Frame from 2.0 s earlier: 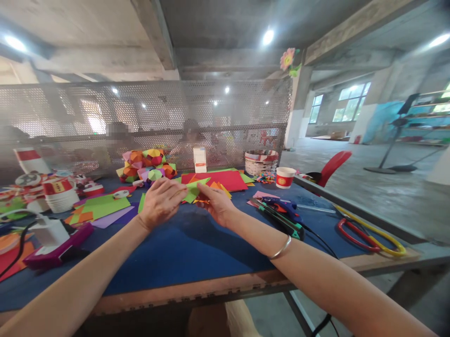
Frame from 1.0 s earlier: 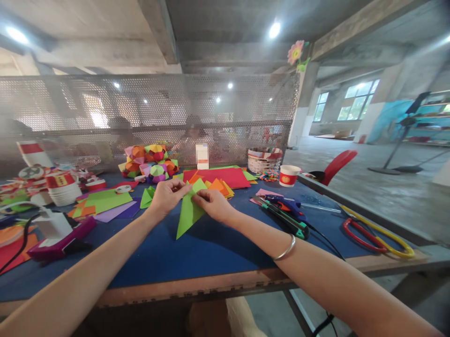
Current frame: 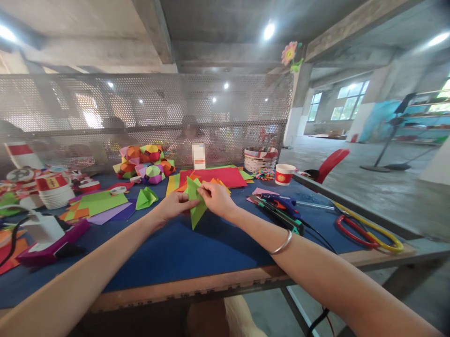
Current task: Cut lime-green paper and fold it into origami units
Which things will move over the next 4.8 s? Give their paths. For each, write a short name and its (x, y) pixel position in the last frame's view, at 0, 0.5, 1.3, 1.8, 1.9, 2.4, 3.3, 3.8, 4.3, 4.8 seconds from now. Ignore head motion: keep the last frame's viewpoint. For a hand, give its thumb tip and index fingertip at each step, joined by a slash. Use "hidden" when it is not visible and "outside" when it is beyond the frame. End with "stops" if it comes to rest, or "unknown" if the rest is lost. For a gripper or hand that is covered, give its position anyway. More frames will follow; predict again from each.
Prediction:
lime-green folded paper: (195, 202) (194, 199) (183, 230) (183, 235) stops
scissors with red and yellow handles: (365, 229) (365, 229) (365, 229) (365, 229) (365, 229) (365, 229) (365, 229) (365, 229) (307, 217) (238, 202)
left hand: (206, 206)/(194, 210) (192, 186)/(183, 193) (186, 217)/(180, 220) (184, 233)/(186, 237) (183, 234)/(186, 238) (183, 235)/(186, 238) (182, 236)/(185, 236) (182, 237)/(191, 233) (178, 235)/(201, 238) (178, 237)/(200, 235)
right hand: (198, 190)/(203, 198) (192, 190)/(193, 190) (191, 217)/(192, 221) (193, 213)/(191, 214) (201, 207)/(197, 208) (284, 199)/(288, 201) (307, 198)/(306, 203) (348, 221)/(347, 221) unknown

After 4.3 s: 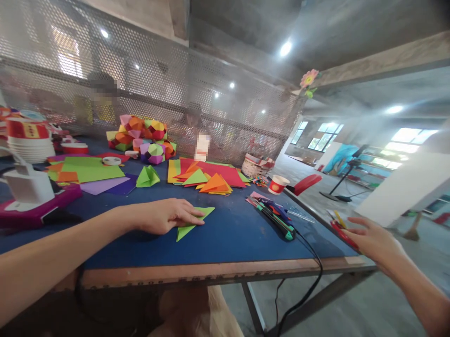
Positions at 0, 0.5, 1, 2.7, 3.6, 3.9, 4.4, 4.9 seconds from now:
scissors with red and yellow handles: (301, 226) (253, 201) (209, 204) (220, 193) (191, 208) (191, 208) (187, 213) (223, 196)
left hand: (184, 222)/(206, 228) (184, 224)/(207, 225) (183, 225)/(191, 238) (181, 238)/(197, 187) (177, 212)/(191, 203) (179, 213)/(190, 204) (180, 214)/(187, 211) (180, 211)/(196, 193)

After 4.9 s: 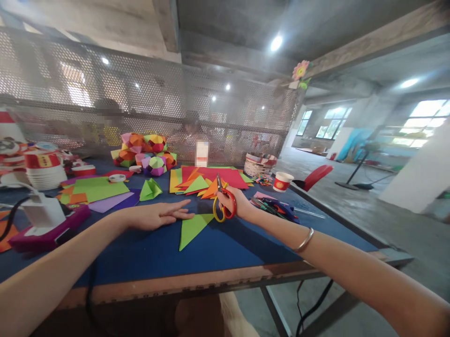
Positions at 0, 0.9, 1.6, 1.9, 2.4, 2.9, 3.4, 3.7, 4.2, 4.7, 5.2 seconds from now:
lime-green folded paper: (193, 227) (193, 227) (192, 226) (193, 210) (197, 204) (191, 198) (189, 193) (195, 188) (195, 195) (199, 192) (200, 191)
scissors with red and yellow handles: (223, 200) (236, 193) (245, 195) stops
left hand: (181, 220)/(197, 200) (185, 218)/(195, 201) (184, 201)/(187, 196) (200, 196)/(202, 196) (201, 200)/(203, 200) (197, 203)/(201, 198) (188, 184)/(192, 185) (195, 191)/(198, 187) (197, 202)/(200, 194) (196, 194)/(198, 192) (199, 194)/(199, 192)
right hand: (215, 195)/(220, 203) (236, 191)/(236, 187) (195, 224)/(199, 219) (200, 206)/(204, 210) (203, 201)/(201, 205) (203, 202)/(193, 203) (200, 202)/(200, 205) (202, 192)/(206, 192) (203, 191)/(211, 197) (206, 189)/(216, 195) (207, 188)/(209, 182)

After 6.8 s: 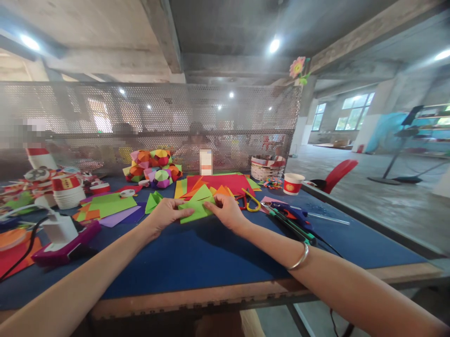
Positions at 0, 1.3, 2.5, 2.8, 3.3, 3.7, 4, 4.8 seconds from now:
lime-green folded paper: (196, 209) (196, 205) (196, 201) (194, 199) (191, 200) (196, 206) (196, 206) (197, 202)
left hand: (200, 213)/(194, 213) (199, 209)/(199, 202) (200, 213)/(192, 202) (198, 212)/(187, 201) (193, 211)/(187, 202) (199, 222)/(193, 210) (198, 219)/(194, 209) (198, 215)/(196, 207)

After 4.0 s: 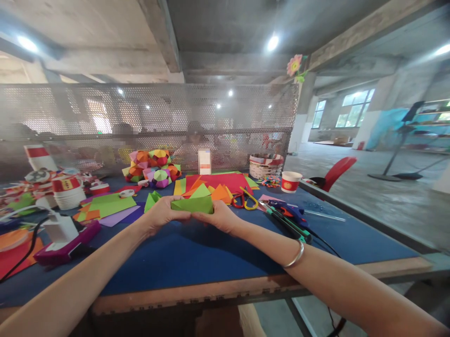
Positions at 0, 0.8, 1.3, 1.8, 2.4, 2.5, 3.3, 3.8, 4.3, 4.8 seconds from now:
lime-green folded paper: (193, 205) (195, 201) (198, 199) (199, 198) (195, 202) (195, 202) (195, 204) (201, 199) (200, 200) (196, 202)
left hand: (195, 217)/(192, 208) (196, 214)/(194, 206) (191, 211)/(187, 202) (190, 210)/(184, 203) (199, 212)/(194, 212) (197, 212)/(192, 212) (194, 217)/(188, 219) (188, 210)/(181, 213) (188, 206)/(185, 205) (192, 215)/(192, 212)
right hand: (189, 216)/(194, 217) (190, 213)/(197, 213) (195, 207)/(201, 210) (196, 206)/(203, 210) (191, 213)/(201, 214) (190, 214)/(201, 215) (190, 216)/(198, 215) (197, 207)/(204, 214) (200, 208)/(204, 213) (195, 213)/(202, 216)

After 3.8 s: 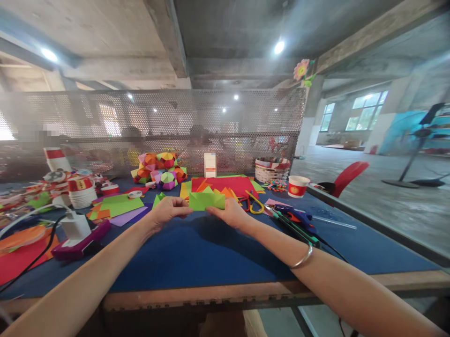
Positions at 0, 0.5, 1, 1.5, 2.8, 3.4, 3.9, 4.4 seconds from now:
lime-green folded paper: (207, 201) (206, 202) (203, 204) (203, 204) (193, 200) (200, 231) (203, 238) (200, 241)
left hand: (195, 212)/(188, 214) (194, 207)/(191, 207) (198, 217)/(198, 213) (199, 213)/(197, 210) (192, 211)/(191, 208) (198, 216)/(196, 212) (204, 239)/(203, 241) (201, 239)/(204, 239)
right hand: (203, 209)/(210, 216) (206, 210)/(210, 215) (201, 214)/(208, 218) (202, 214)/(207, 218) (210, 201)/(211, 204) (204, 218)/(207, 220) (211, 218)/(211, 220) (247, 203)/(247, 196)

